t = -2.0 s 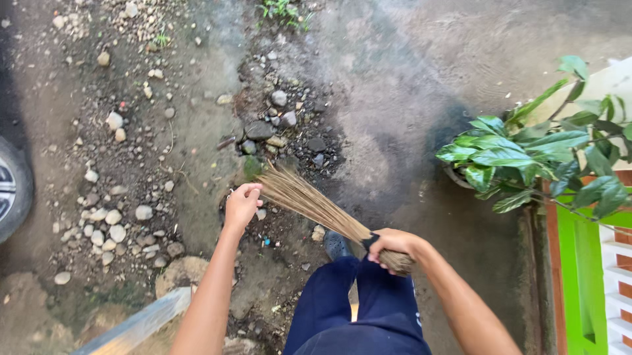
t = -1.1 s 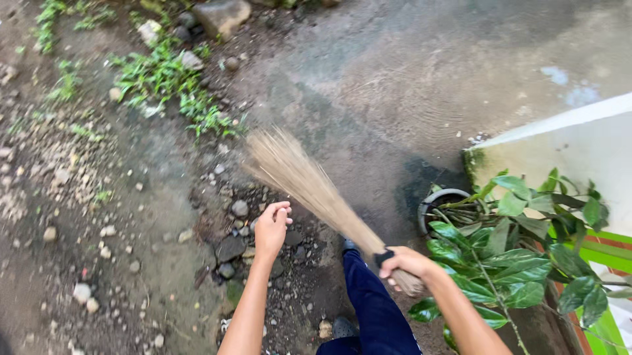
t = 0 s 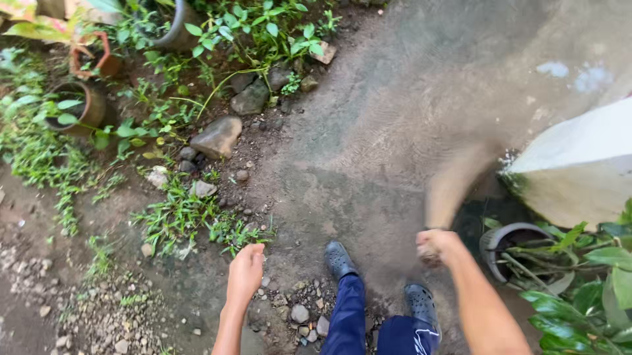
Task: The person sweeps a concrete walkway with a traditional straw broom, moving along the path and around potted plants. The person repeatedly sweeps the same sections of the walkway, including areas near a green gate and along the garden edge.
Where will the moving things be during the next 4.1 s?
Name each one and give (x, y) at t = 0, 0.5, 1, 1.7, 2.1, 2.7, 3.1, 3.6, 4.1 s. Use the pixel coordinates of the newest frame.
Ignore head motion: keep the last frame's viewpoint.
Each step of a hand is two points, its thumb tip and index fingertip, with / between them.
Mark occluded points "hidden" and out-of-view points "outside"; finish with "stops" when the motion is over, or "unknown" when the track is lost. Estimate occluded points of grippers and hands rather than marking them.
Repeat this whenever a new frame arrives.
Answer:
straw stick broom: (442, 202) (358, 214) (348, 214) (460, 150) (303, 147) (389, 114) (368, 97) (463, 81) (504, 71)
left hand: (255, 254)/(258, 248) (285, 206)/(289, 202) (265, 204)/(268, 196) (262, 170)/(266, 168) (298, 102)/(300, 100) (319, 74)/(322, 76) (349, 56)/(351, 60) (371, 36)/(373, 40) outside
right hand: (417, 243)/(420, 245) (420, 281)/(411, 268) (353, 280)/(360, 274) (424, 182)/(429, 183) (355, 194)/(352, 191) (375, 170)/(374, 168) (386, 150)/(384, 147) (432, 110)/(432, 114) (520, 110)/(514, 118)

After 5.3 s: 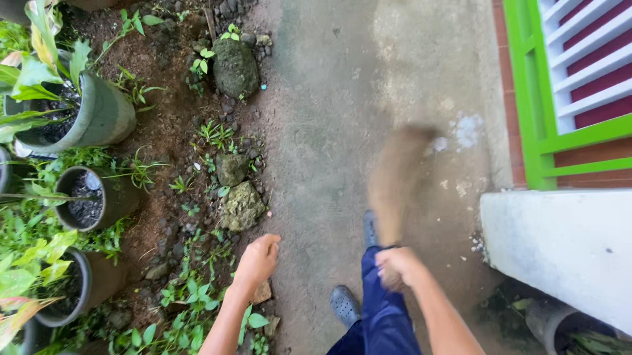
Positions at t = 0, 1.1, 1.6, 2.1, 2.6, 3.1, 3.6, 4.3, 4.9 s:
straw stick broom: (388, 207) (335, 157) (362, 100) (388, 51) (257, 108) outside outside outside outside
left hand: (275, 240)/(277, 234) (302, 133)/(311, 125) (248, 100)/(253, 99) (238, 52)/(244, 52) (237, 31)/(242, 32) outside outside outside outside
right hand: (383, 258)/(385, 262) (392, 199)/(390, 196) (364, 146)/(367, 147) (412, 101)/(415, 106) (297, 130)/(302, 128) (413, 30)/(414, 35) outside outside outside

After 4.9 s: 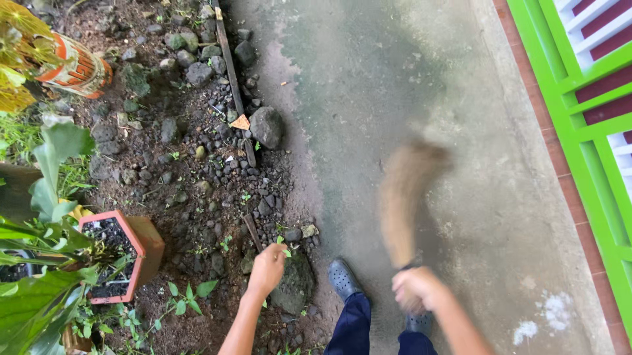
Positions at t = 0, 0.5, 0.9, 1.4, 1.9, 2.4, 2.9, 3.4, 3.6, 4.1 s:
straw stick broom: (398, 225) (464, 209) (355, 207) (501, 135) (360, 192) (483, 65) (351, 56) (364, 57) (306, 66) (334, 126)
left hand: (282, 251)/(284, 246) (281, 213)/(284, 210) (286, 208)/(289, 205) (327, 148)/(330, 146) (323, 141)/(327, 141) (294, 104)/(294, 102) (270, 82)/(272, 84) (255, 63)/(258, 66) (258, 47)/(260, 50) (267, 14)/(272, 19)
right hand: (399, 283)/(404, 287) (500, 278)/(500, 277) (384, 259)/(387, 259) (551, 193)/(545, 191) (431, 221)/(420, 219) (472, 111)/(474, 116) (429, 63)/(414, 70) (376, 98)/(381, 99) (347, 88)/(345, 92) (351, 168)/(364, 166)

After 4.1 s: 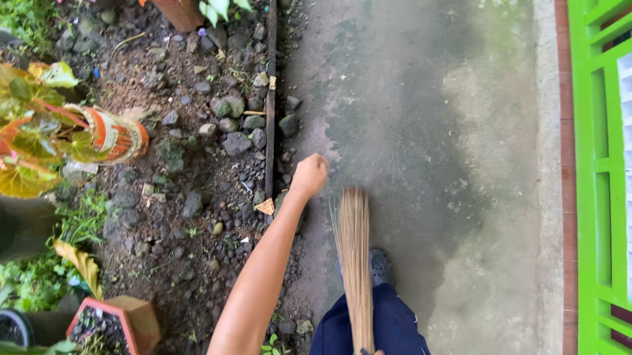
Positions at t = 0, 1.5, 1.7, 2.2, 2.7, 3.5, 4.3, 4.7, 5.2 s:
straw stick broom: (357, 276) (373, 284) (373, 284) (373, 284) (353, 292) (352, 214) (410, 144) (519, 65) (450, 78)
left hand: (321, 161)/(324, 161) (337, 149)/(324, 156) (335, 153)/(320, 159) (332, 156)/(317, 161) (325, 169)/(311, 170) (285, 180)/(282, 182) (325, 138)/(322, 139) (371, 83)/(366, 84) (399, 37)/(391, 32)
right hand: (362, 347)/(376, 339) (323, 325)/(326, 322) (323, 308)/(325, 304) (314, 354)/(321, 347) outside/(353, 351) (371, 264)/(370, 263) (423, 193)/(422, 192) (553, 110)/(545, 91) (524, 98)/(487, 78)

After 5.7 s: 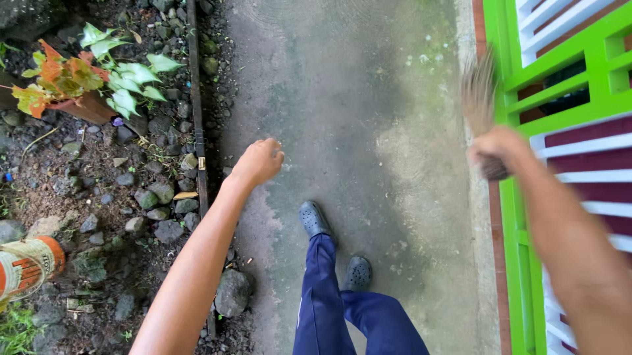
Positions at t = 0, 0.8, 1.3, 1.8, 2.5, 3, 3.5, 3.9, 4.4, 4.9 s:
straw stick broom: (482, 116) (440, 106) (264, 137) (411, 69) outside (299, 32) outside outside outside outside
left hand: (281, 153)/(276, 146) (169, 86)/(171, 85) (209, 61)/(215, 61) (185, 37)/(195, 39) outside outside outside outside outside outside
right hand: (470, 161)/(475, 156) (440, 150)/(446, 147) (326, 174)/(322, 166) (389, 104)/(389, 110) (445, 21)/(448, 22) (353, 47)/(350, 47) (351, 12)/(364, 9) outside outside outside

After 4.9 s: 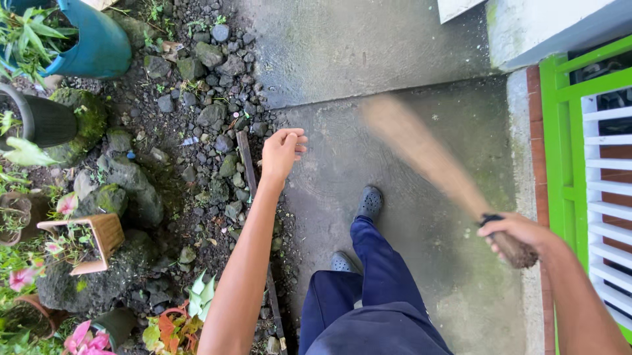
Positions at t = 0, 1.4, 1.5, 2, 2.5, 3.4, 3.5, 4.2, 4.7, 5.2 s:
straw stick broom: (454, 183) (448, 153) (495, 180) (539, 166) (549, 193) (568, 225) (563, 217) outside outside outside
left hand: (292, 136)/(301, 133) (392, 54)/(392, 63) (421, 54)/(419, 64) (532, 94)/(523, 100) (605, 163)/(590, 166) outside outside outside outside outside
right hand: (476, 231)/(476, 231) (434, 182)/(427, 188) (469, 190)/(461, 195) (517, 187)/(498, 189) (529, 195)/(510, 191) (543, 225)/(529, 220) (529, 230)/(516, 229) outside outside outside

